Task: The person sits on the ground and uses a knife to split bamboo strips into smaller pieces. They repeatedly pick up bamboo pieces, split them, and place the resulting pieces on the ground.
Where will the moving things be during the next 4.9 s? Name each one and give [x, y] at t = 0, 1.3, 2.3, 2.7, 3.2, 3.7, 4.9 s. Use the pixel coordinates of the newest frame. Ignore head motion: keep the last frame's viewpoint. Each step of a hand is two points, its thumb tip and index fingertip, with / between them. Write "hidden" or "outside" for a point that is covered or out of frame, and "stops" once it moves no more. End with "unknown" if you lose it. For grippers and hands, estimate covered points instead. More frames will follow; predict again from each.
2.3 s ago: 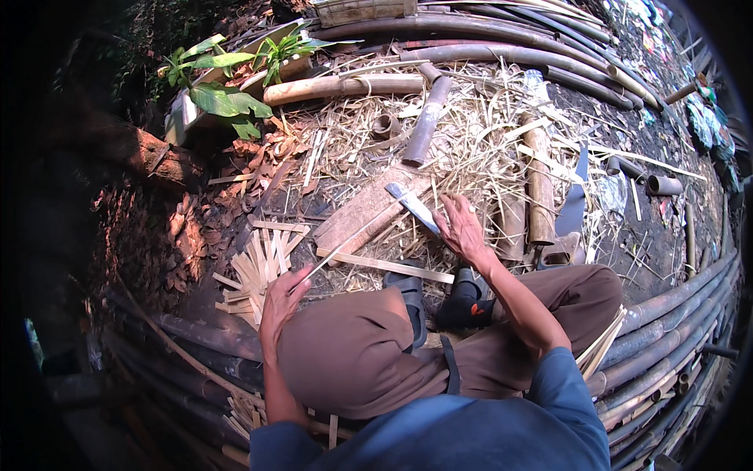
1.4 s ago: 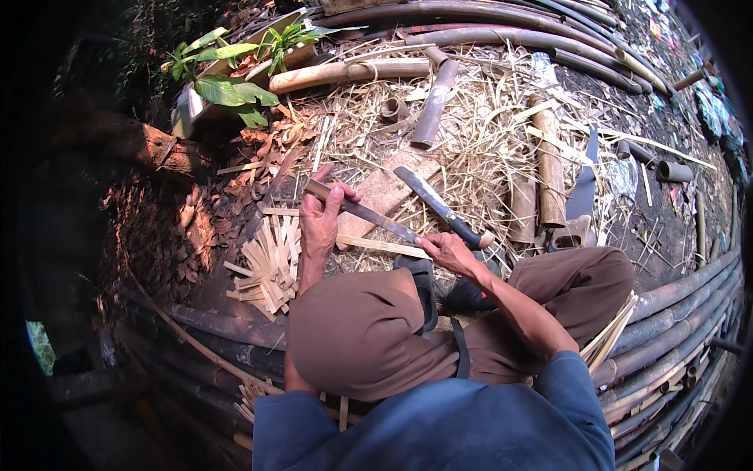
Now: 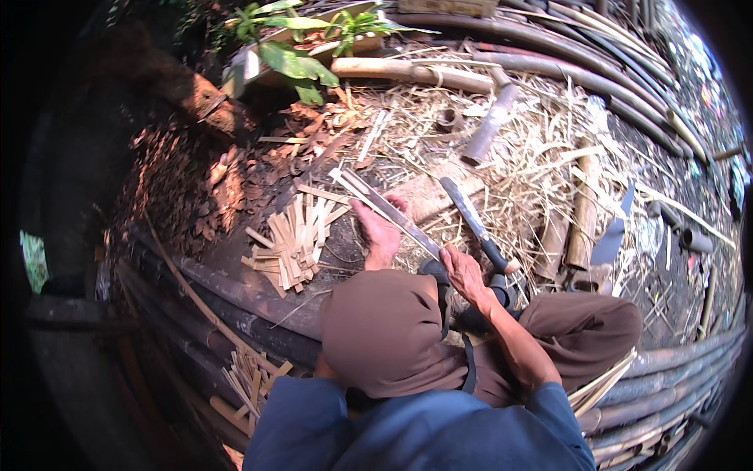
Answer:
thin dark-skinned bamboo strip: [391, 213] [252, 407] [216, 407] [216, 407] [216, 407] hidden hidden
grey-brown bamboo piece: [491, 122] [491, 122] [491, 122] [491, 122] [491, 122] [491, 122] [472, 148]
left hand: [353, 200]/[378, 189] [261, 431]/[263, 424] [295, 411]/[257, 411] [280, 405]/[248, 397] [274, 385]/[251, 378] [341, 301]/[338, 287] [421, 142]/[414, 142]
right hand: [444, 253]/[450, 258] [478, 264]/[482, 260] [498, 265]/[502, 256] [501, 266]/[505, 254] [500, 270]/[504, 256] [490, 260]/[497, 255] [486, 221]/[481, 231]

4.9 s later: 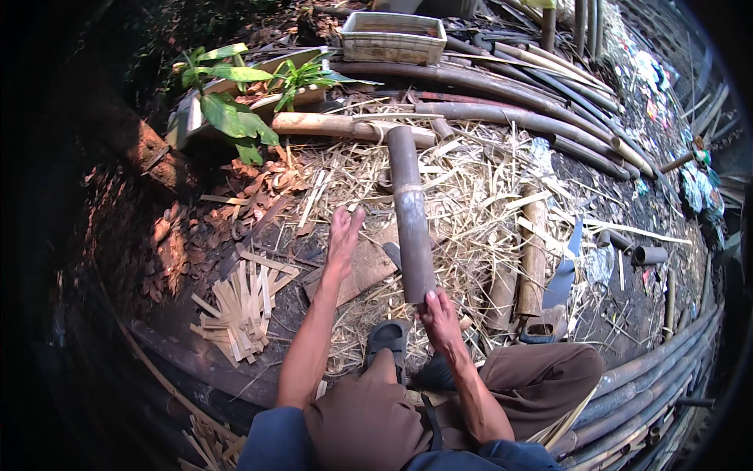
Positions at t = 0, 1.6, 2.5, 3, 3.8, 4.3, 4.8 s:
machete with black handle: [394, 254] [406, 227] [389, 230] [408, 249] [421, 198] [419, 275] [405, 274]
grey-brown bamboo piece: [411, 215] [392, 257] [395, 265] [382, 227] [446, 217] [396, 246] [348, 259]
left hand: [357, 212]/[350, 208] [396, 265]/[398, 252] [327, 192]/[323, 179] [397, 149]/[385, 158] [474, 213]/[470, 191] [379, 183]/[395, 172] [264, 225]/[288, 225]
right hand: [429, 288]/[425, 298] [443, 298]/[427, 287] [420, 299]/[423, 277] [415, 275]/[418, 271] [433, 276]/[439, 272] [429, 308]/[434, 305] [413, 315]/[421, 309]

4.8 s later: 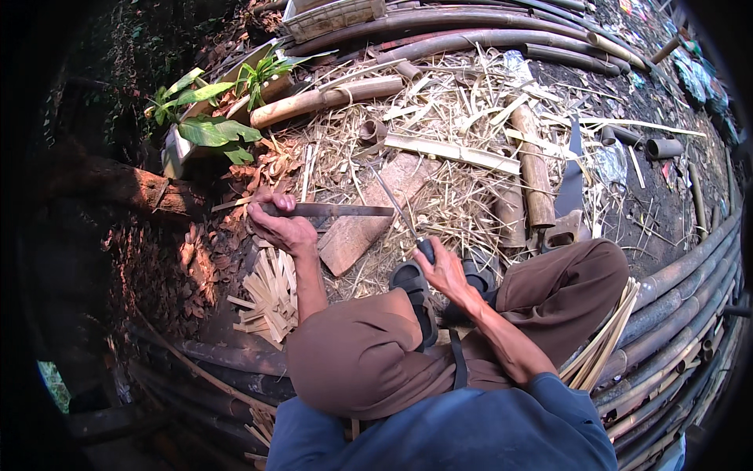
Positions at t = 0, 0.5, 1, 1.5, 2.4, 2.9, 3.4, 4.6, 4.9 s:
machete with black handle: [400, 212] [362, 225] [370, 218] [399, 216] [381, 215] [356, 217] [380, 218] [402, 224] [403, 225]
grey-brown bamboo piece: [329, 210] [344, 216] [336, 203] [341, 203] [337, 201] [340, 198] [328, 197] [322, 188] [334, 189]
left hand: [248, 205]/[269, 198] [261, 223]/[290, 222] [261, 205]/[278, 205] [269, 206]/[285, 211] [257, 197]/[281, 209] [264, 189]/[280, 197] [259, 179]/[276, 190] [313, 170]/[317, 174] [275, 151]/[281, 150]
right hand: [416, 249]/[426, 242] [377, 254]/[384, 254] [390, 249]/[396, 251] [399, 245]/[406, 249] [396, 249]/[405, 252] [382, 250]/[387, 250] [403, 254]/[409, 252] [416, 248]/[418, 258] [411, 251]/[417, 257]

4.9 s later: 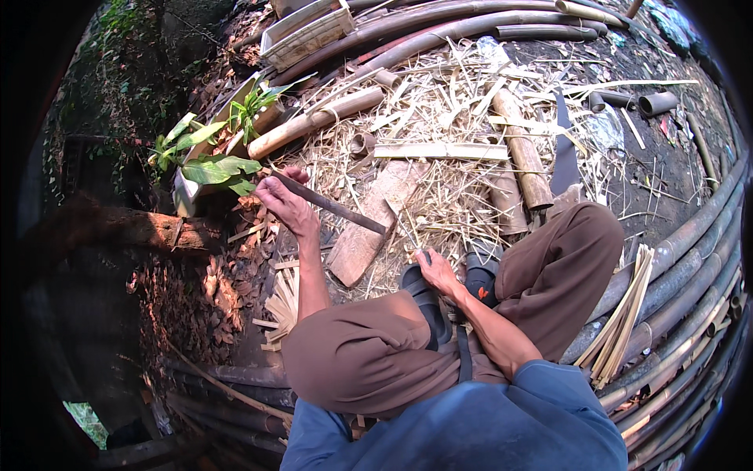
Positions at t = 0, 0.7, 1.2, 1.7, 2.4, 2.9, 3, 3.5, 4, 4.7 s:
machete with black handle: [407, 228] [376, 224] [389, 231] [375, 224] [349, 229] [367, 216] [370, 216] [372, 225] [360, 232] [330, 229]
grey-brown bamboo piece: [327, 204] [339, 217] [334, 215] [336, 208] [337, 212] [348, 212] [347, 212] [348, 211] [340, 213] [349, 216]
left hand: [267, 179]/[274, 177] [269, 219]/[292, 223] [267, 204]/[285, 204] [269, 209]/[284, 213] [265, 209]/[280, 207] [286, 212]/[301, 215] [283, 212]/[298, 215] [288, 220]/[302, 225] [269, 221]/[286, 227] [274, 228]/[298, 238]
right hand: [417, 252]/[426, 257] [387, 249]/[394, 253] [412, 254]/[421, 257] [385, 248]/[391, 252] [373, 257]/[379, 255] [389, 248]/[396, 246] [385, 246]/[391, 248] [389, 252]/[396, 253] [391, 256]/[398, 256] [375, 255]/[383, 252]

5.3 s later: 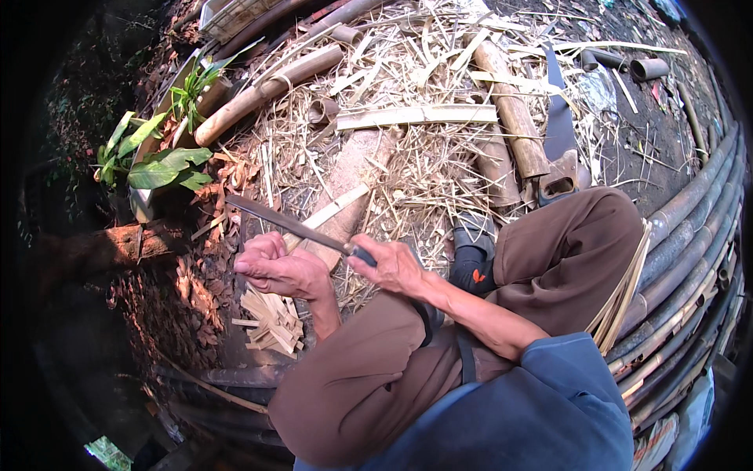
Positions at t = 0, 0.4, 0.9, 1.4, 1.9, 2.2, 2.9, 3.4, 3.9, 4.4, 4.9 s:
machete with black handle: [300, 230] [363, 201] [385, 204] [350, 215] [378, 217] [380, 208] [382, 208] [384, 211] [364, 225] [371, 225] [339, 226]
grey-brown bamboo piece: [324, 214] [316, 220] [300, 220] [293, 218] [295, 219] [297, 225] [240, 210] [289, 218] stops
left hand: [235, 265]/[266, 266] [232, 267]/[263, 268] [224, 251]/[239, 234] [211, 237]/[238, 236] [212, 247]/[243, 245] [223, 245]/[249, 243] [250, 215]/[262, 204] [221, 222]/[244, 214] [220, 238]/[248, 237] stops
right hand: [363, 246]/[373, 245] [376, 242]/[386, 238] [403, 228]/[411, 235] [381, 246]/[386, 235] [389, 239]/[394, 232] [397, 235]/[404, 236] [400, 227]/[402, 244] [398, 235]/[408, 241] [386, 247]/[391, 243] [386, 245]/[393, 246] [380, 252]/[389, 252]

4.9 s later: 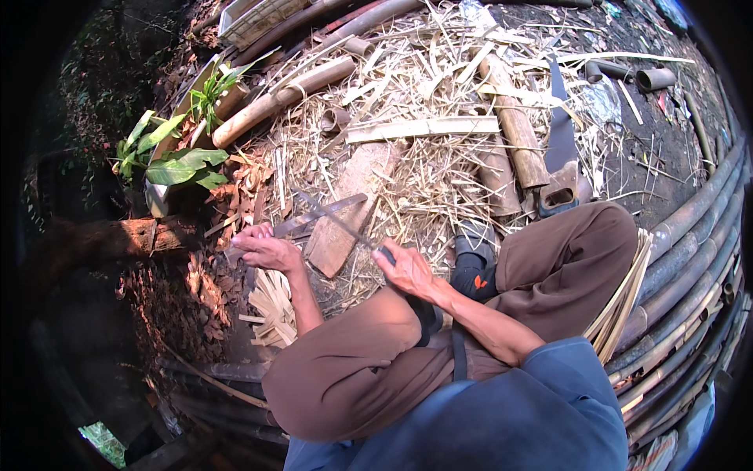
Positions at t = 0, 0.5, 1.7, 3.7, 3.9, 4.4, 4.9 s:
machete with black handle: [346, 227] [377, 222] [298, 178] [335, 202] [337, 188] [377, 138] [395, 120]
grey-brown bamboo piece: [302, 219] [301, 218] [323, 179] [319, 197] [325, 199] [360, 164] [374, 140]
left hand: [233, 237]/[261, 236] [235, 236]/[260, 235] [310, 181]/[339, 181] [288, 111]/[296, 108] [328, 142]/[307, 128] [377, 105]/[359, 106] [391, 83]/[376, 95]
right hand: [384, 254]/[392, 254] [403, 244]/[411, 244] [365, 230]/[356, 199] [361, 229]/[353, 201] [360, 212]/[356, 182] [410, 176]/[418, 170] [429, 154]/[431, 146]

